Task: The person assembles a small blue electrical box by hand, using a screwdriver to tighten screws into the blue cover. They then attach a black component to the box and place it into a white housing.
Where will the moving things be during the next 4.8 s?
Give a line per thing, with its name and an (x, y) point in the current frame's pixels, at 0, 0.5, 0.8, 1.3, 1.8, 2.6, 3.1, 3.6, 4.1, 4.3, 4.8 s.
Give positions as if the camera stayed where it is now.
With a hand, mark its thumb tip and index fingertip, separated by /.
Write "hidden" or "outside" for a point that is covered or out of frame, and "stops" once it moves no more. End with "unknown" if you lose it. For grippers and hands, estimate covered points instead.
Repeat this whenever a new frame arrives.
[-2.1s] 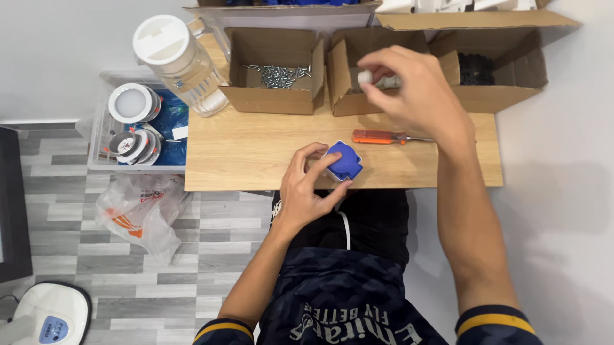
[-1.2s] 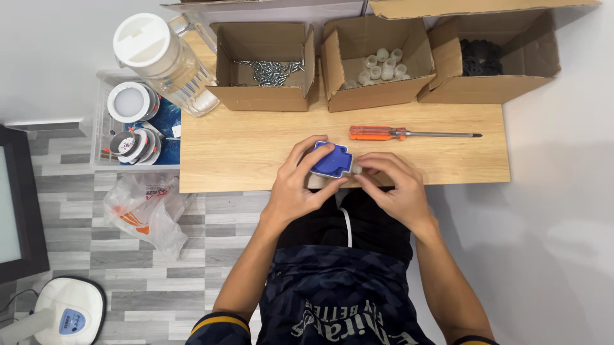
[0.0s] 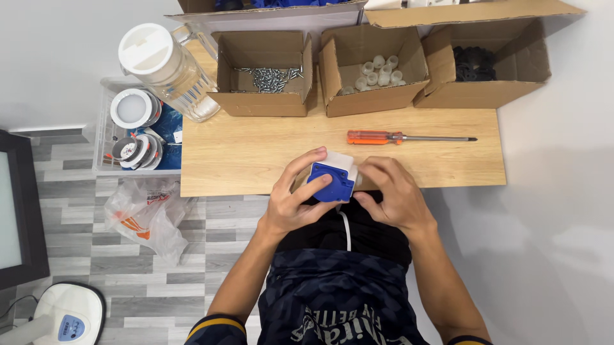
white electrical box with blue cover: (333, 178) (339, 187) (350, 188) (343, 190) (346, 196) (339, 196) (329, 190) (330, 169) (323, 157) stops
orange-handled screwdriver: (402, 138) (402, 138) (402, 138) (402, 138) (402, 138) (402, 138) (402, 138) (402, 138) (403, 138) (417, 133) (457, 77)
left hand: (344, 196)/(332, 179) (348, 205)/(340, 185) (352, 204)/(354, 207) (352, 206)/(343, 190) (344, 217)/(352, 219) (331, 226)/(347, 222) (344, 208)/(324, 181) (337, 179)/(337, 174) (338, 173)/(320, 143) (339, 177)/(320, 148) (339, 178)/(321, 149)
right hand: (355, 195)/(358, 163) (356, 202)/(363, 184) (384, 173)/(366, 193) (364, 201)/(367, 182) (371, 173)/(361, 202) (362, 170)/(356, 202) (356, 193)/(353, 177) (360, 149)/(362, 152) (364, 142)/(363, 127) (388, 139)/(380, 120) (535, 95)/(503, 76)

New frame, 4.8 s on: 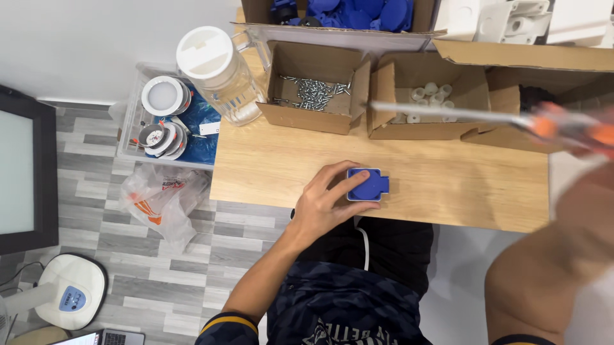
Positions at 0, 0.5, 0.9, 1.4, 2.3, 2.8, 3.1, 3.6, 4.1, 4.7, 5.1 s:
orange-handled screwdriver: (523, 121) (365, 86) (378, 86) (451, 101) (466, 115) (475, 118) (478, 125) (502, 136) (515, 161) (445, 143) (428, 139)
small silver screw: hidden hidden hidden (338, 81) (341, 85) (338, 86) (337, 90) (349, 110) (380, 172) (389, 193) (392, 196)
left hand: (377, 205)/(365, 174) (376, 199)/(368, 170) (376, 199)/(367, 170) (342, 149)/(329, 132) (343, 83)/(339, 75) (342, 82)/(337, 77) (339, 86)/(339, 78) (350, 107)/(348, 103) (380, 164)/(380, 156) (391, 207)/(383, 164) (389, 207)/(382, 167)
right hand: outside/(580, 130) (368, 98)/(394, 84) (385, 91)/(416, 81) (498, 116)/(563, 120) (522, 140)/(596, 144) (541, 148)/outside (546, 160)/outside (562, 178)/outside (517, 173)/outside (444, 139)/(520, 77) (429, 144)/(475, 67)

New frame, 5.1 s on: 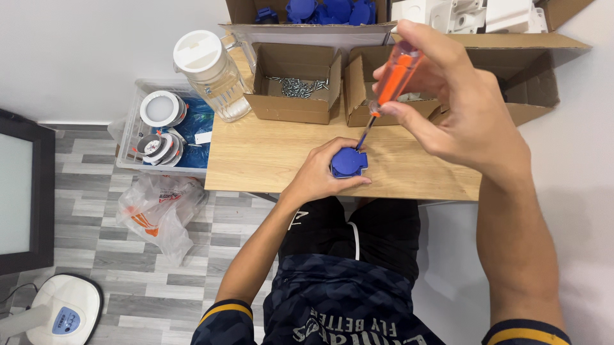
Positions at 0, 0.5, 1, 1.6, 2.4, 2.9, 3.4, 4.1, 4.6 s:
right hand: (386, 106)/(403, 31) (346, 89)/(391, 32) (376, 101)/(373, 24) (339, 91)/(377, 34) (357, 89)/(400, 46) (384, 106)/(369, 34) (354, 95)/(377, 33) (375, 115)/(366, 45) (350, 87)/(389, 41)

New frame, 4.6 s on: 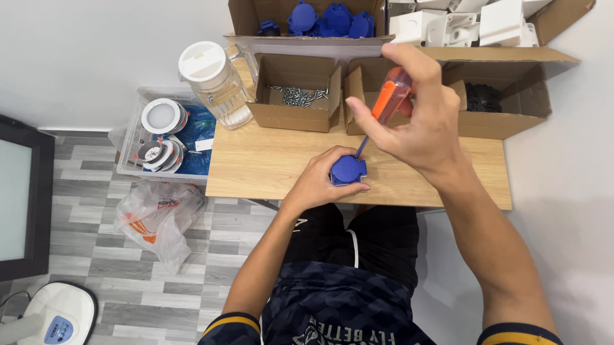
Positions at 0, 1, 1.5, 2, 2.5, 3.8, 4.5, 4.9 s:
right hand: (350, 97)/(388, 54) (353, 112)/(385, 48) (346, 108)/(383, 63) (364, 122)/(384, 51) (359, 103)/(381, 64) (354, 116)/(380, 80) (363, 108)/(390, 89) (360, 114)/(383, 111)

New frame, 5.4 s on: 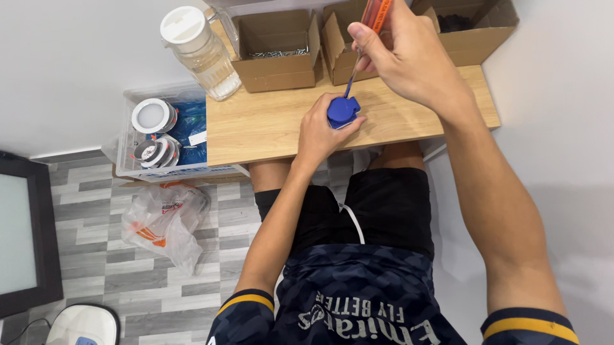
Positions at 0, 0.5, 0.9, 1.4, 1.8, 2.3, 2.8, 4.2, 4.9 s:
white electrical box with blue cover: (342, 111) (343, 109) (346, 110) (352, 113) (363, 116) (366, 109) (365, 106) stops
orange-handled screwdriver: (366, 40) (366, 33) (365, 26) outside outside outside outside outside (401, 72)
left hand: (365, 119)/(345, 100) (365, 118)/(346, 96) (367, 121)/(347, 97) (361, 131)/(363, 100) (372, 129)/(374, 102) (375, 122)/(378, 91) (375, 119)/(379, 90) (305, 1)/outside (288, 46)/(285, 39)
right hand: (351, 25)/(367, 30) (352, 25)/(366, 26) (348, 22)/(365, 16) outside outside outside outside outside (443, 67)/(436, 56)

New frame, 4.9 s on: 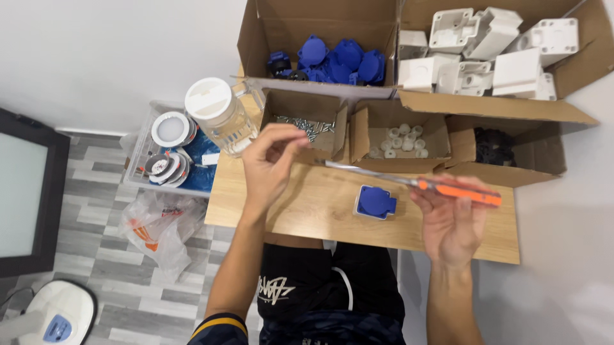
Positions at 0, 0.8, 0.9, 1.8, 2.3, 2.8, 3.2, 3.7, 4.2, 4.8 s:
white electrical box with blue cover: (374, 202) (374, 202) (374, 202) (374, 202) (374, 202) (374, 202) (374, 202) (374, 213) (367, 209) (367, 218)
orange-handled screwdriver: (420, 183) (445, 244) (445, 245) (442, 260) (449, 259) (483, 259) (512, 254) (506, 242) (495, 225) (462, 202)
small silver screw: hidden (338, 216) (337, 217) (334, 224) (343, 240) (361, 237) (386, 240) (396, 235) (392, 226) (389, 209)
left hand: (307, 139)/(305, 133) (337, 222)/(335, 213) (336, 224)/(334, 214) (333, 228)/(332, 221) (338, 244)/(337, 244) (358, 238)/(361, 237) (362, 224)/(372, 186) (366, 231)/(388, 196) (389, 241)/(364, 191) (386, 227)/(388, 202)
right hand: (465, 197)/(462, 178) (494, 260)/(488, 242) (493, 262)/(489, 244) (489, 282)/(489, 263) (487, 274)/(493, 257) (540, 281)/(546, 253) (605, 272)/(586, 233) (580, 249)/(566, 223) (556, 229)/(543, 214) (471, 209)/(542, 171)

